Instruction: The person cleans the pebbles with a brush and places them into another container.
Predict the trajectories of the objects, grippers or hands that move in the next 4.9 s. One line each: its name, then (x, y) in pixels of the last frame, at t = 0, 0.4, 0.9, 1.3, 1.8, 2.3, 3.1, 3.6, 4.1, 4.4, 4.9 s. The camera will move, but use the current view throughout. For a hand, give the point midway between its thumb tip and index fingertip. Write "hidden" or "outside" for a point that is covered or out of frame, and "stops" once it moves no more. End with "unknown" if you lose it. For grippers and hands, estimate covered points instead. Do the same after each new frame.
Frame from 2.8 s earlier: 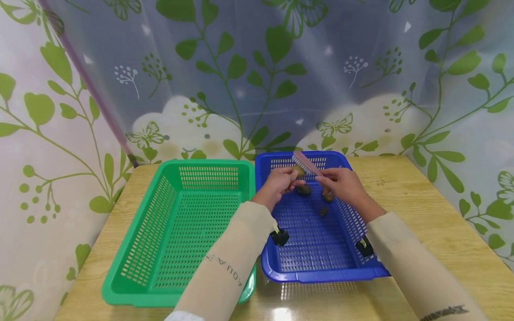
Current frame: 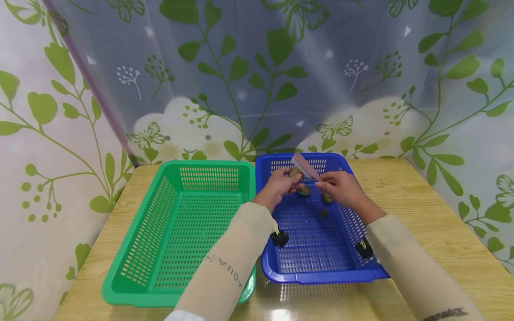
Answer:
tan pebble: (294, 172) (294, 170) (296, 173) (300, 178) (296, 176) (294, 175) (304, 182) (291, 171) (286, 167) (296, 174) (303, 180)
left hand: (297, 172) (294, 170) (297, 172) (300, 176) (293, 170) (291, 169) (306, 179) (293, 170) (290, 165) (297, 168) (303, 175)

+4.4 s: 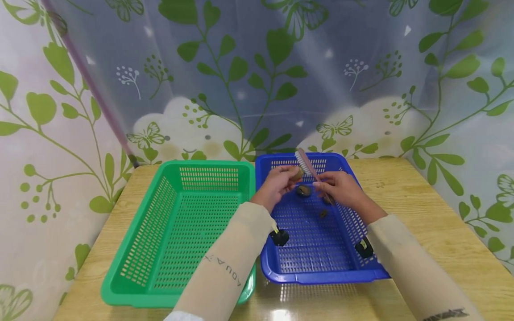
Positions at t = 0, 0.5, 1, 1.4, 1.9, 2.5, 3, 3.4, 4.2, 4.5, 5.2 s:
left hand: (297, 168) (303, 175) (299, 172) (287, 164) (290, 166) (302, 172) (299, 171) (290, 164) (297, 164) (300, 168) (288, 162)

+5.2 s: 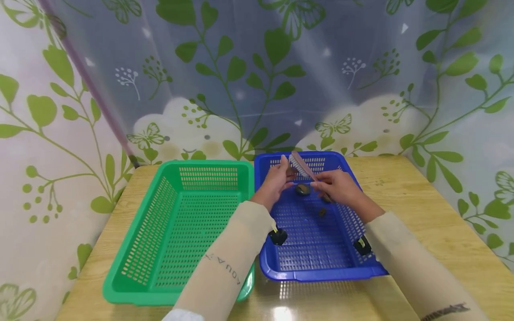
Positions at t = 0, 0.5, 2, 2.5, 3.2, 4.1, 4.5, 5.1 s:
tan pebble: hidden hidden (200, 173) (191, 194) hidden (186, 201) stops
left hand: (287, 161) (282, 161) (214, 174) (199, 195) (195, 199) (269, 168) (293, 174) (301, 183)

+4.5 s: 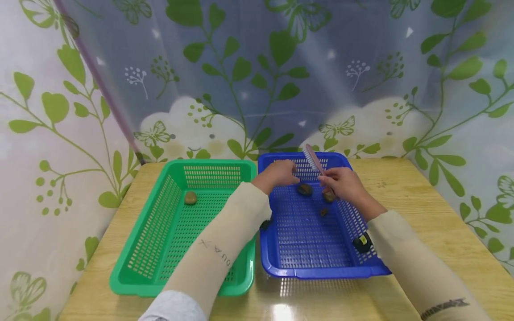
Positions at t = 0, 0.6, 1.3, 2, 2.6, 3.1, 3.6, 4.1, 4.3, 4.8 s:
pink brush: (317, 162) (315, 165) (315, 166) (313, 167) (317, 161) (315, 160) (310, 165) (308, 167) (306, 170) (307, 172)
dark grey-green pebble: (304, 189) (304, 189) (309, 193) (313, 196) (307, 187) (303, 175) (299, 174) stops
left hand: (296, 174) (303, 183) unknown
right hand: (317, 176) (316, 177) (315, 179) (315, 180) (317, 174) (314, 174) (311, 177) (310, 180) stops

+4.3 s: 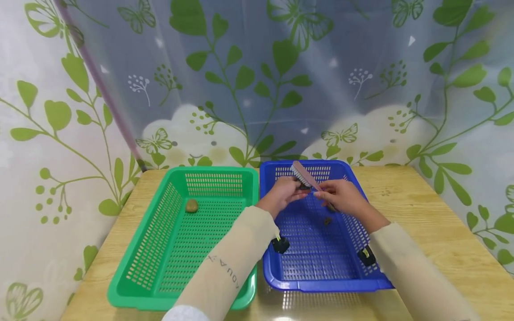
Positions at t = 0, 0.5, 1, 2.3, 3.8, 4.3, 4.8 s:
pink brush: (309, 177) (309, 179) (320, 178) (310, 180) (307, 180) (311, 179) (320, 174)

